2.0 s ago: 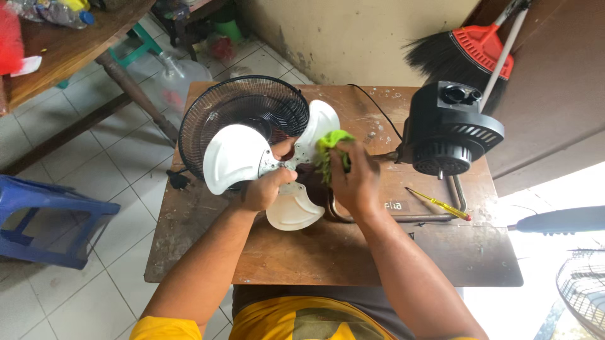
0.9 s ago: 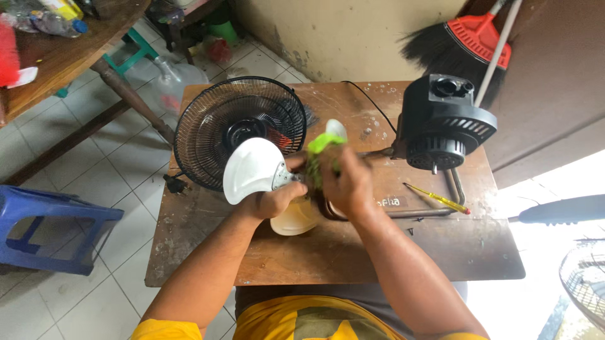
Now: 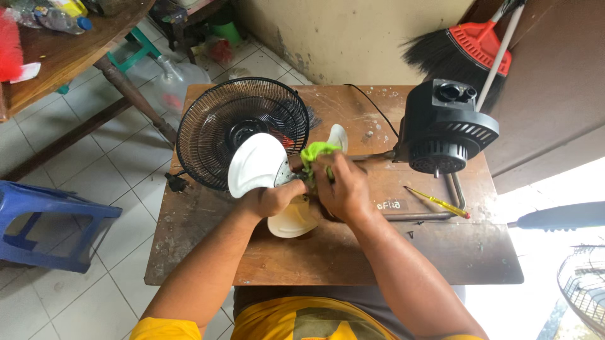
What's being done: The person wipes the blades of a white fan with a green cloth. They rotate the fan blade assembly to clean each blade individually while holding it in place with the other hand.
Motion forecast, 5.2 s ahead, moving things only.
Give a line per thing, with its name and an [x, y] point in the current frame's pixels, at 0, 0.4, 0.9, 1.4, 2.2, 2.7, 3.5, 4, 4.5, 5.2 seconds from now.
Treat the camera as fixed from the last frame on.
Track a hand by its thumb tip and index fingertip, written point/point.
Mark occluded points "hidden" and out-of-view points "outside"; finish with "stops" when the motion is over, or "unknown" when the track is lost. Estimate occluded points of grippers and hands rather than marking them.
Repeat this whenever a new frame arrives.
white three-blade fan propeller: [288, 177] [292, 187] [287, 173] [288, 177] [292, 177] [294, 181] [289, 179] [289, 178] [290, 179] [298, 185]
green cloth: [318, 157] [353, 143] [336, 149] [339, 147] [340, 145] [344, 142] [318, 160] [316, 157] [317, 158] [348, 140]
left hand: [309, 185]/[322, 174] [303, 201]/[323, 177] [297, 184]/[318, 147] [301, 186]/[319, 145] [301, 188]/[322, 152] [306, 193]/[328, 162] [313, 187]/[333, 181] [310, 188]/[329, 170] [312, 188]/[328, 176] [306, 200]/[330, 169]
right hand: [318, 166]/[325, 158] [357, 141]/[364, 137] [339, 148]/[343, 144] [340, 152]/[343, 147] [345, 147]/[349, 142] [346, 145]/[353, 138] [315, 169]/[320, 165] [315, 169]/[321, 161] [315, 170]/[321, 162] [349, 143]/[358, 136]

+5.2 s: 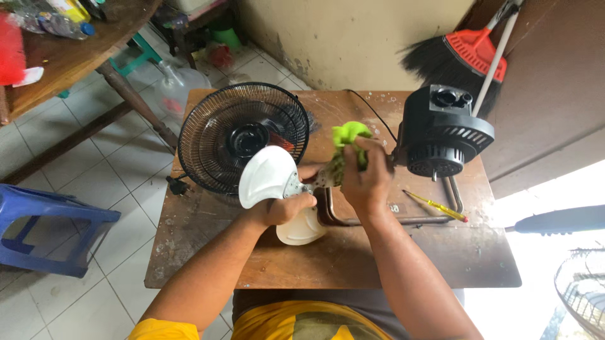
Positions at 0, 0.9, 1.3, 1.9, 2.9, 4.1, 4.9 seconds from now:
white three-blade fan propeller: [299, 188] [295, 186] [286, 175] [270, 166] [270, 165] [283, 171] [284, 172]
green cloth: [348, 144] [336, 123] [318, 138] [306, 148] [319, 161] [337, 133] [317, 141]
left hand: [307, 203]/[330, 172] [306, 201]/[327, 167] [300, 182]/[312, 154] [279, 171]/[287, 137] [279, 168]/[282, 154] [296, 170]/[315, 162] [298, 180]/[310, 165]
right hand: [349, 147]/[357, 140] [332, 156]/[339, 130] [314, 173]/[320, 150] [318, 175]/[316, 160] [322, 165]/[327, 145] [339, 162]/[347, 145] [316, 167]/[317, 154]

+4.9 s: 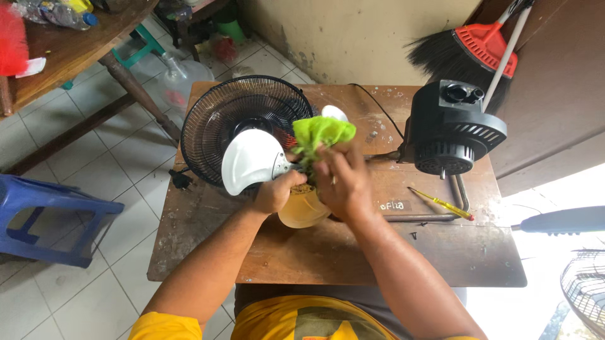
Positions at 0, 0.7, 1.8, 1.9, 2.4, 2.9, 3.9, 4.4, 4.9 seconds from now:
white three-blade fan propeller: [287, 168] [294, 173] [287, 165] [282, 165] [285, 170] [291, 172] [294, 181] [290, 173] [289, 171]
green cloth: [321, 137] [330, 145] [326, 147] [316, 152] [315, 150] [327, 146] [345, 142] stops
left hand: [302, 177]/[314, 161] [306, 185]/[315, 176] [297, 173]/[313, 159] [299, 169]/[313, 156] [306, 181]/[315, 175] [304, 184]/[319, 166] [305, 190]/[316, 172] [296, 183]/[313, 161] [295, 177]/[312, 162]
right hand: [320, 164]/[322, 150] [330, 162]/[334, 170] [327, 163]/[326, 157] [314, 179]/[313, 170] [321, 171]/[317, 170] [326, 161]/[330, 165] [344, 148]/[348, 144] [341, 153]/[348, 148] [336, 153]/[343, 150]

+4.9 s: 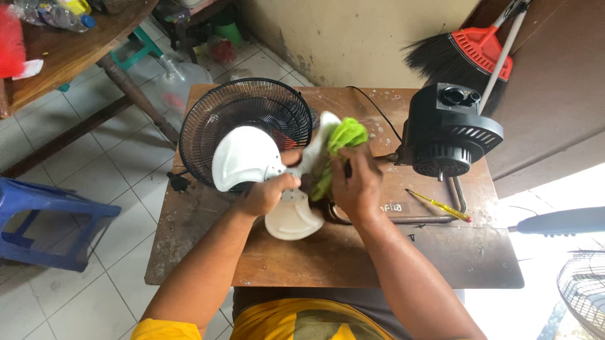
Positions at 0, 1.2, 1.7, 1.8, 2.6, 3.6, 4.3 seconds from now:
white three-blade fan propeller: [288, 173] [301, 185] [297, 183] [299, 186] [291, 176] [294, 179] [303, 186]
green cloth: [341, 146] [366, 137] [353, 136] [356, 136] [337, 141] [340, 139] [362, 132]
left hand: [295, 179]/[312, 164] [308, 193]/[329, 173] [304, 192]/[327, 165] [308, 194]/[329, 161] [301, 184]/[320, 153] [305, 187]/[324, 158] [311, 193]/[331, 163]
right hand: [336, 155]/[342, 152] [363, 141]/[368, 139] [352, 146]/[355, 144] [353, 150]/[358, 144] [331, 160]/[330, 158] [340, 157]/[340, 151] [358, 147]/[362, 139]

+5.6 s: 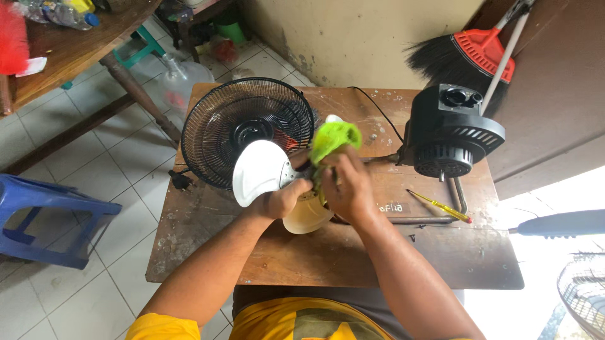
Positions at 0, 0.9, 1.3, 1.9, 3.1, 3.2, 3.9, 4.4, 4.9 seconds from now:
white three-blade fan propeller: [294, 176] [297, 181] [302, 187] [292, 175] [286, 174] [285, 171] [297, 176] [292, 173] [299, 175]
green cloth: [334, 144] [342, 145] [363, 134] [333, 141] [325, 145] [322, 143] [354, 130] [347, 139] [348, 140]
left hand: [312, 185]/[333, 171] [311, 196]/[331, 173] [309, 198]/[330, 168] [302, 182]/[317, 149] [298, 180]/[313, 155] [300, 177]/[311, 154] [302, 184]/[317, 154] [299, 181]/[319, 151] [305, 184]/[323, 160]
right hand: [329, 169]/[326, 161] [337, 166]/[334, 162] [355, 147]/[365, 141] [326, 168]/[327, 157] [317, 177]/[318, 165] [318, 175]/[319, 165] [351, 147]/[355, 138] [337, 157]/[341, 149] [335, 158]/[340, 155]

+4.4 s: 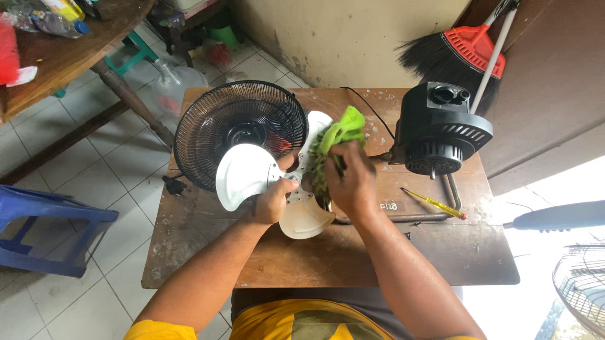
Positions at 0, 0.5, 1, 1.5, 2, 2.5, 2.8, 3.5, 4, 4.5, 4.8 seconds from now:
white three-blade fan propeller: [285, 176] [292, 177] [285, 175] [286, 174] [284, 176] [283, 178] [280, 172] [274, 167] [278, 169] [276, 167] [265, 162]
green cloth: [338, 140] [340, 141] [330, 143] [330, 147] [326, 149] [321, 152] [322, 155] [346, 145] [307, 181] [310, 180] [325, 155]
left hand: [292, 183]/[311, 152] [299, 185]/[316, 161] [295, 183]/[314, 153] [297, 179]/[317, 157] [296, 182]/[308, 169] [297, 185]/[309, 185] [284, 178]/[304, 153] [274, 174]/[287, 143] [281, 175]/[301, 148] [276, 174]/[293, 144] [266, 165]/[279, 142]
right hand: [329, 158]/[333, 150] [328, 159]/[332, 156] [312, 171]/[315, 166] [311, 175]/[314, 166] [310, 179]/[310, 171] [307, 185]/[306, 175] [310, 188]/[309, 180] [353, 144]/[355, 140] [312, 177]/[297, 153] [312, 180]/[299, 159] [340, 149]/[346, 138]

